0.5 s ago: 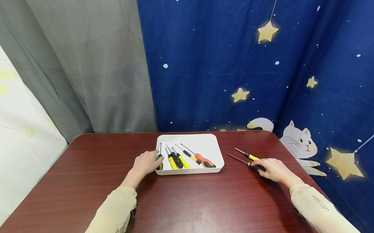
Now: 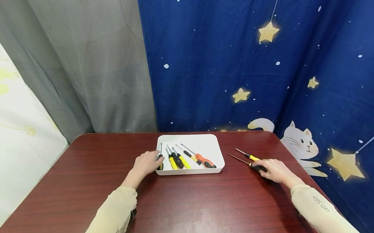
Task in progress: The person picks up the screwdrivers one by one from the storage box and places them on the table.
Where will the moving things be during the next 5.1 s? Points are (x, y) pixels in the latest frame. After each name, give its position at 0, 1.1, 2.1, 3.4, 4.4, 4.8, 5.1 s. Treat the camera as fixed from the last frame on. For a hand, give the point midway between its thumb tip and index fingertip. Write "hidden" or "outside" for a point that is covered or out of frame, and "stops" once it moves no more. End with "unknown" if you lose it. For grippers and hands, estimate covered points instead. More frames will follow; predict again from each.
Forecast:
right hand: (254, 169) (254, 169) (249, 161) (226, 145) (213, 146) (208, 146) (205, 147)

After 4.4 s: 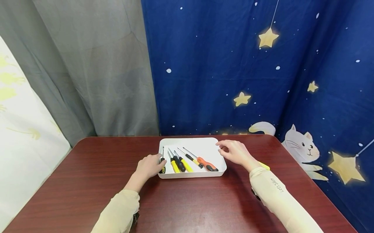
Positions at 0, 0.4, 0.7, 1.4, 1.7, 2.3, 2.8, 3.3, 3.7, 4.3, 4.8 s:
right hand: (215, 148) (210, 149) (207, 150) (204, 152) (203, 153) (200, 156) (198, 158) (198, 161) (198, 163) stops

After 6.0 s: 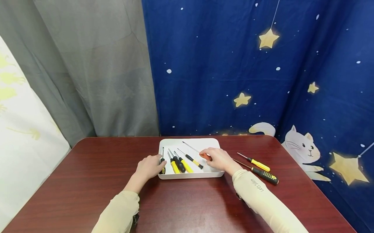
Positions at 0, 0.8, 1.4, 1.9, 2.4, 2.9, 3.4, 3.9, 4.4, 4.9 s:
orange and black handled screwdriver: (203, 155) (210, 153) (215, 152) (220, 151) (226, 152) (233, 153) (238, 154) (243, 155) (248, 158) (254, 163)
right hand: (201, 158) (208, 155) (214, 154) (218, 154) (226, 154) (233, 155) (238, 156) (244, 158) (249, 161) (255, 165)

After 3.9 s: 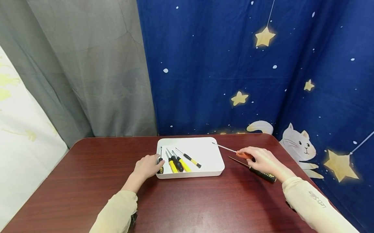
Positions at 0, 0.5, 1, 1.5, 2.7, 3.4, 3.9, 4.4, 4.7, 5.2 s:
orange and black handled screwdriver: (240, 154) (245, 157) (251, 161) (255, 167) (255, 177) (256, 179) (257, 181) stops
right hand: (241, 157) (246, 160) (252, 164) (256, 168) (256, 178) (256, 180) stops

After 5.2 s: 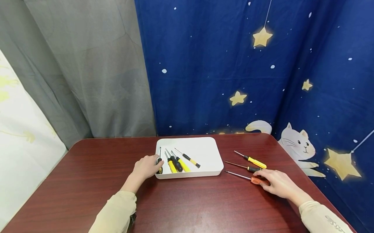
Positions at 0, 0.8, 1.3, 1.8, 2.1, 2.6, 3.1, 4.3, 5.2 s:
right hand: (254, 181) (251, 164) (242, 155) (231, 148) (224, 145) (216, 142) (206, 141) (190, 149) (186, 155)

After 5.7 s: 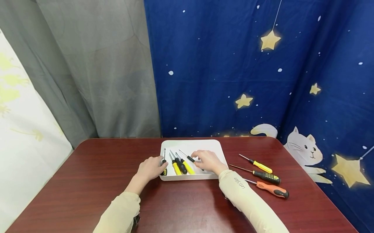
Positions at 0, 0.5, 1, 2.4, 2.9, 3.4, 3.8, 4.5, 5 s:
slim black and yellow precision screwdriver: (192, 159) (192, 160) (192, 159) (196, 156) (203, 153) (205, 152) (209, 152) (220, 153) (224, 152)
right hand: (190, 161) (190, 161) (190, 161) (195, 158) (202, 155) (205, 154) (208, 153) (219, 155) (224, 156)

